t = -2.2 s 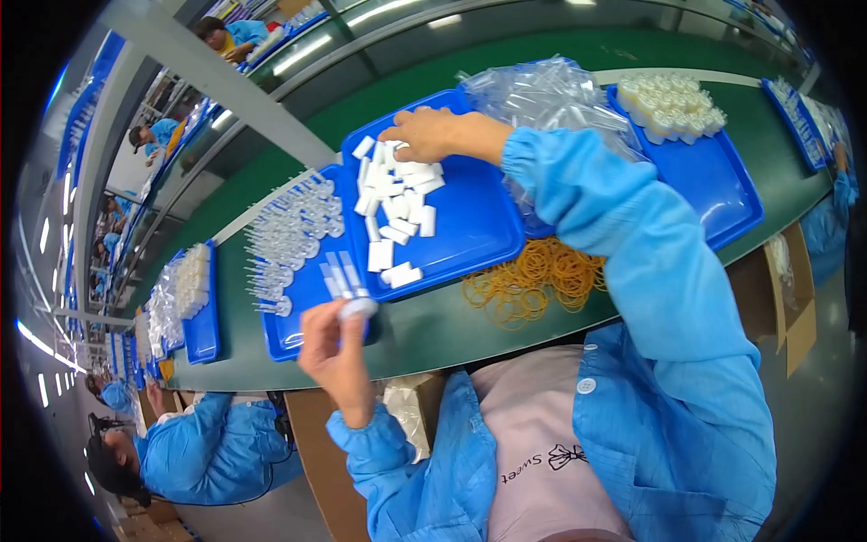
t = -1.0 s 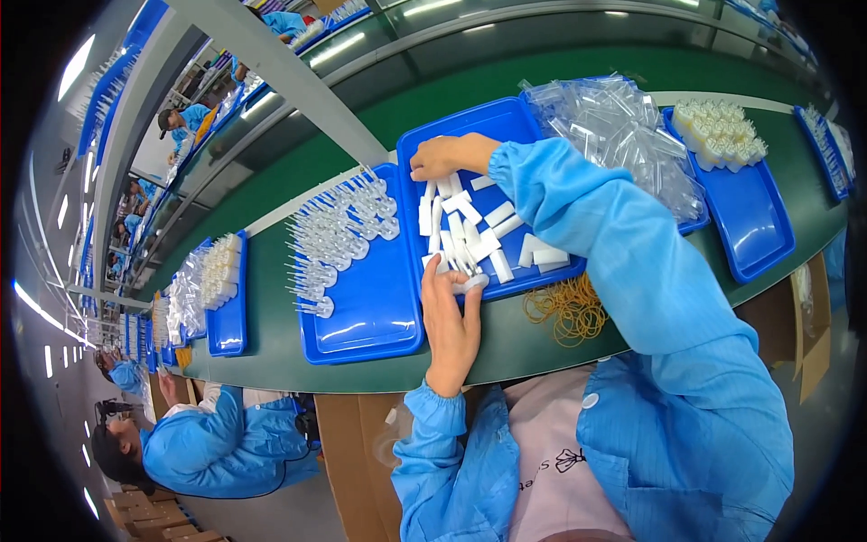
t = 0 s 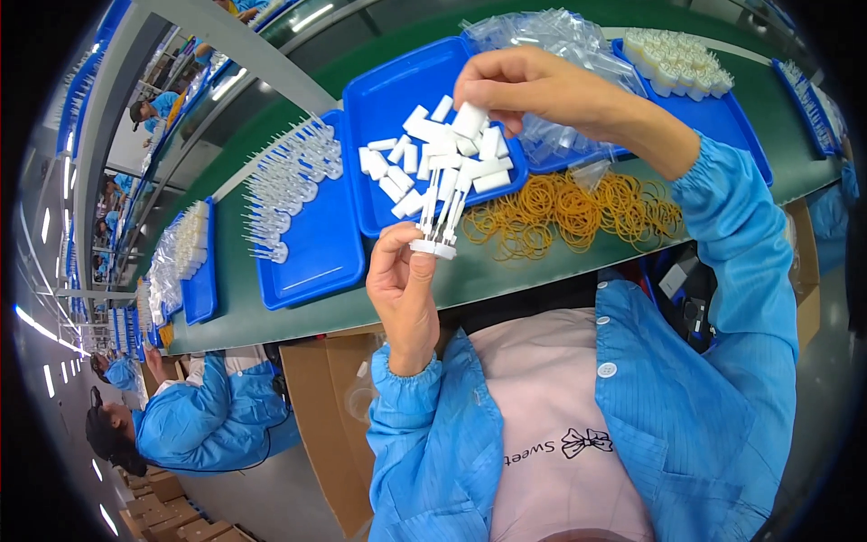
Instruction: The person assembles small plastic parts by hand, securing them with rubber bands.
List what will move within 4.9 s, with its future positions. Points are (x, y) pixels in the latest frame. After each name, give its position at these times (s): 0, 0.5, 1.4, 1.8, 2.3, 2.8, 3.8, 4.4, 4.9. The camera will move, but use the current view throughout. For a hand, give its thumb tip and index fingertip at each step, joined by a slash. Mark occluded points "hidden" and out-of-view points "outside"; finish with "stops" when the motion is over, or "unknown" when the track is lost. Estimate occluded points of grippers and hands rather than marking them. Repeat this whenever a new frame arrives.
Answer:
white plastic pronged base: (435, 240) (508, 236) (553, 238) (445, 247) (465, 236) (532, 246) (443, 256) (440, 275) (488, 254)
white foam block: (469, 119) (533, 146) (568, 219) (445, 226) (470, 217) (545, 226) (447, 233) (462, 260) (508, 240)
white foam block: hidden hidden hidden hidden (462, 179) (541, 189) (465, 160) (460, 183) (500, 186)
left hand: (423, 250)/(413, 229) (501, 246)/(490, 225) (548, 252)/(518, 213) (429, 259)/(421, 242) (451, 247)/(445, 229) (527, 273)/(536, 251) (453, 274)/(441, 257) (446, 291)/(440, 283) (487, 271)/(487, 258)
right hand: (465, 99)/(465, 115) (527, 119)/(521, 131) (569, 187)/(567, 193) (485, 173)/(478, 158) (480, 177)/(458, 168) (541, 173)/(533, 194) (439, 135)/(455, 148) (453, 159)/(454, 178) (492, 166)/(494, 181)

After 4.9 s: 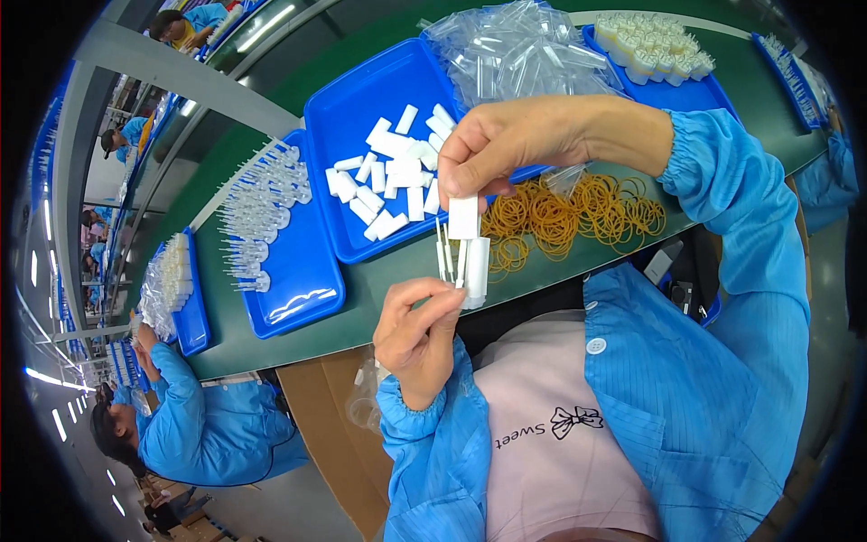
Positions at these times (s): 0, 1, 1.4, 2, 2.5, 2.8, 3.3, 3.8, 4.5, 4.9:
white plastic pronged base: (458, 285) (448, 272) (420, 265) (410, 259) (413, 258) (405, 263) (401, 259) (398, 256) (407, 263) (409, 266)
white foam block: (463, 217) (445, 256) (424, 244) (417, 235) (422, 237) hidden hidden hidden hidden hidden
white foam block: hidden hidden (416, 148) (410, 174) (408, 194) (412, 229) (399, 235) (400, 231) (413, 245) hidden
white foam block: hidden hidden hidden hidden hidden hidden (390, 186) (391, 187) (393, 211) (406, 236)
left hand: (458, 300)/(456, 290) (442, 278)/(416, 250) (412, 274)/(400, 254) (407, 273)/(398, 255) (409, 272)/(403, 254) (404, 273)/(370, 246) (397, 272)/(383, 254) (389, 267)/(382, 251) (399, 276)/(396, 262) (414, 286)/(413, 271)
right hand: (453, 198)/(457, 210) (439, 243)/(446, 246) (412, 147)/(405, 132) (402, 164)/(408, 163) (398, 178)/(407, 179) (404, 213)/(411, 209) (387, 191)/(388, 187) (402, 190)/(387, 181) (409, 197)/(380, 205) (393, 222)/(408, 225)

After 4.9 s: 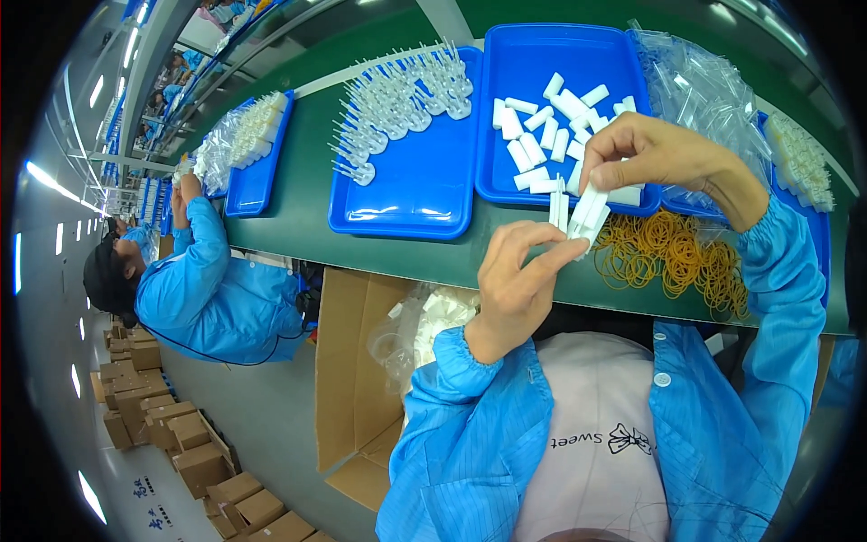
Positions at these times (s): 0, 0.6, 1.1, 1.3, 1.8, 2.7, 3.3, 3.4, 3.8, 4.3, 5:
white plastic pronged base: (570, 236) (557, 249) (537, 227) (529, 232) (561, 261) (577, 269) (605, 275) (595, 273) (551, 241) (563, 234) (633, 262)
white foam block: (589, 207) (562, 234) (544, 206) (533, 211) (582, 246) (601, 257) hidden hidden hidden hidden hidden
white foam block: hidden hidden hidden (575, 94) (608, 162) (609, 209) (607, 262) (595, 265) hidden hidden hidden
clear plastic sleeve: hidden hidden hidden hidden hidden hidden hidden hidden hidden (697, 229) (750, 249)
left hand: (559, 257)/(577, 243) (538, 251)/(533, 235) (524, 236)/(519, 221) (512, 241)/(507, 226) (546, 270)/(556, 261) (556, 284)/(583, 276) (580, 287)/(571, 240) (604, 309)/(578, 215) (554, 252)/(538, 202) (543, 229)/(566, 206) (645, 278)/(640, 223)
right hand: (590, 188)/(590, 197) (569, 219)/(569, 224) (584, 92)/(576, 78) (589, 99)/(574, 86) (614, 142)/(594, 141) (614, 198)/(615, 199) (608, 253)/(611, 251) (608, 268)/(611, 259) (713, 235)/(721, 215) (706, 248)/(710, 233) (769, 260)/(761, 233)

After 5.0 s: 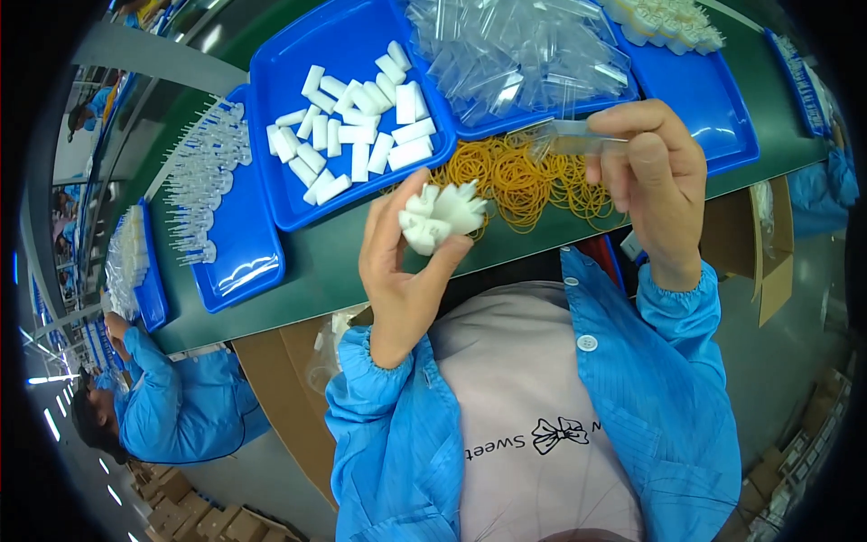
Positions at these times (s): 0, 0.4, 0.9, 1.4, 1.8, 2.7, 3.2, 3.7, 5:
white plastic pronged base: (433, 228) (452, 228) (448, 240) (456, 238) (456, 232) (448, 218) (463, 223) (422, 210) (444, 213)
clear plastic sleeve: (576, 141) (538, 199) (525, 214) (515, 206) (497, 193) (511, 185) (488, 222) (450, 208) (469, 212)
clear plastic sleeve: hidden hidden hidden hidden hidden hidden hidden (536, 134) (579, 133)
left hand: (462, 236)/(421, 181) (477, 246)/(419, 185) (475, 269)/(416, 208) (471, 261)/(443, 223) (461, 249)/(443, 218) (441, 237)/(419, 200) (466, 255)/(438, 211) (409, 229)/(397, 194) (433, 236)/(409, 198)
right hand: (616, 142)/(587, 111) (543, 226)/(541, 183) (529, 228)/(536, 188) (511, 221)/(512, 188) (497, 213)/(494, 185) (521, 186)/(521, 161) (511, 217)/(511, 191) (554, 158)/(533, 143) (580, 144)/(588, 126)

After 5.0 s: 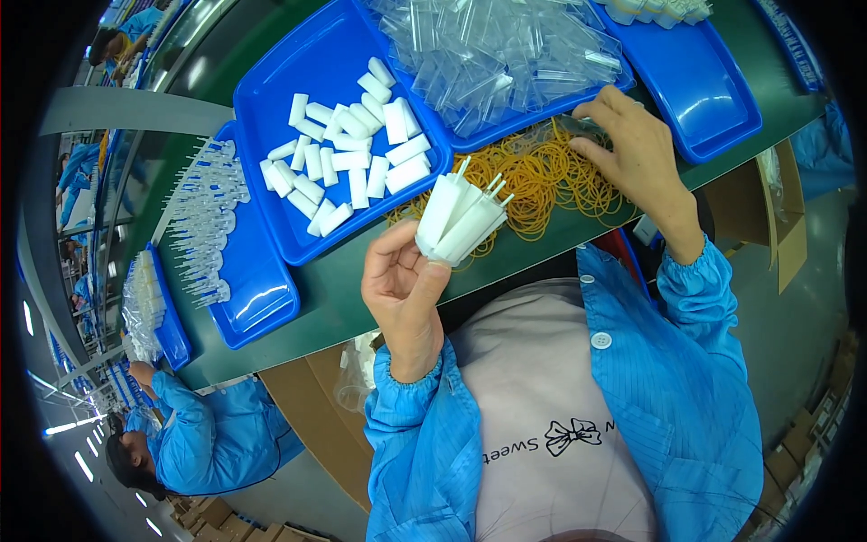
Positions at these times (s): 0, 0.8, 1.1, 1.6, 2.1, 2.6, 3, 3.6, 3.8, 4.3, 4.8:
white plastic pronged base: (448, 234) (485, 249) (492, 250) (498, 249) (504, 248) (480, 225) (479, 224) (488, 250) (487, 251) (486, 238) (478, 233)
clear plastic sleeve: (474, 230) (519, 243) (527, 244) hidden hidden hidden hidden hidden hidden hidden hidden
clear plastic sleeve: (578, 127) (593, 158) (572, 169) (559, 191) (545, 186) (544, 182) (542, 187) (515, 251) (510, 253) (515, 241) (505, 237)
left hand: (440, 260)/(411, 222) (486, 282)/(450, 252) (492, 285)/(459, 255) (495, 284)/(486, 236) (494, 285)/(494, 238) (483, 263)/(425, 205) (480, 255)/(441, 211) (491, 284)/(453, 240) (493, 286)/(458, 242) (487, 272)/(453, 228) (474, 266)/(442, 223)
right hand: (581, 138)/(587, 119) (609, 154)/(591, 130) (585, 169)/(569, 135) (570, 198)/(561, 169) (552, 197)/(537, 163) (560, 173)/(550, 150) (559, 178)/(560, 160) (543, 249)/(549, 231) (537, 251)/(540, 235) (580, 180)/(574, 166) (604, 134)/(597, 109)

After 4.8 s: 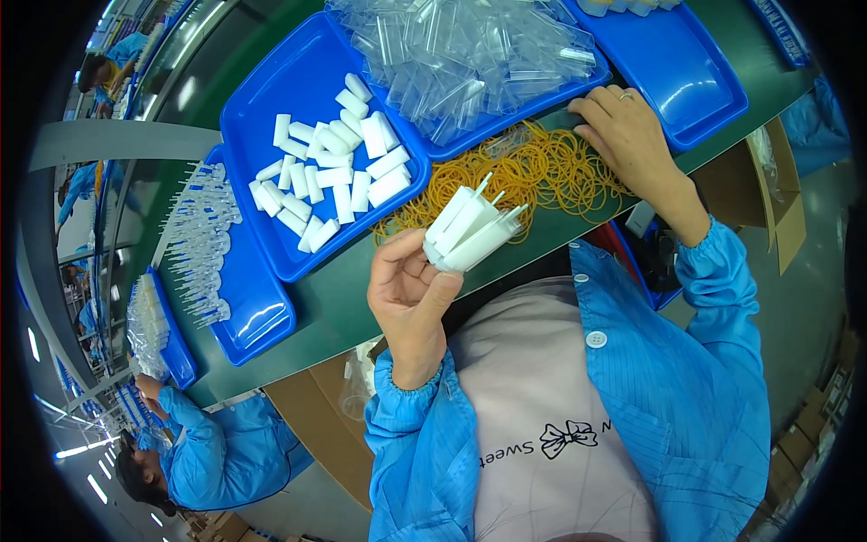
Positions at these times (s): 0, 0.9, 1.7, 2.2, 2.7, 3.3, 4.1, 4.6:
white plastic pronged base: (458, 240) (480, 261) (487, 257) (488, 261) (454, 237) (469, 235) (473, 244) (431, 234)
clear plastic sleeve: (485, 243) (512, 259) (519, 255) hidden hidden hidden hidden hidden
clear plastic sleeve: (577, 114) (551, 174) (531, 177) (534, 180) (527, 194) (537, 186) (496, 247) (452, 229)
left hand: (457, 273)/(422, 233) (490, 297)/(442, 259) (489, 295)/(465, 239) (485, 297)/(471, 234) (461, 266)/(413, 228) (468, 272)/(425, 228) (478, 277)/(441, 231) (426, 263)/(379, 209)
right hand: (584, 129)/(574, 104) (573, 180)/(561, 135) (548, 187)/(533, 142) (543, 196)/(527, 144) (543, 187)/(532, 165) (544, 185)/(535, 163) (516, 248)/(514, 219) (551, 138)/(537, 126)

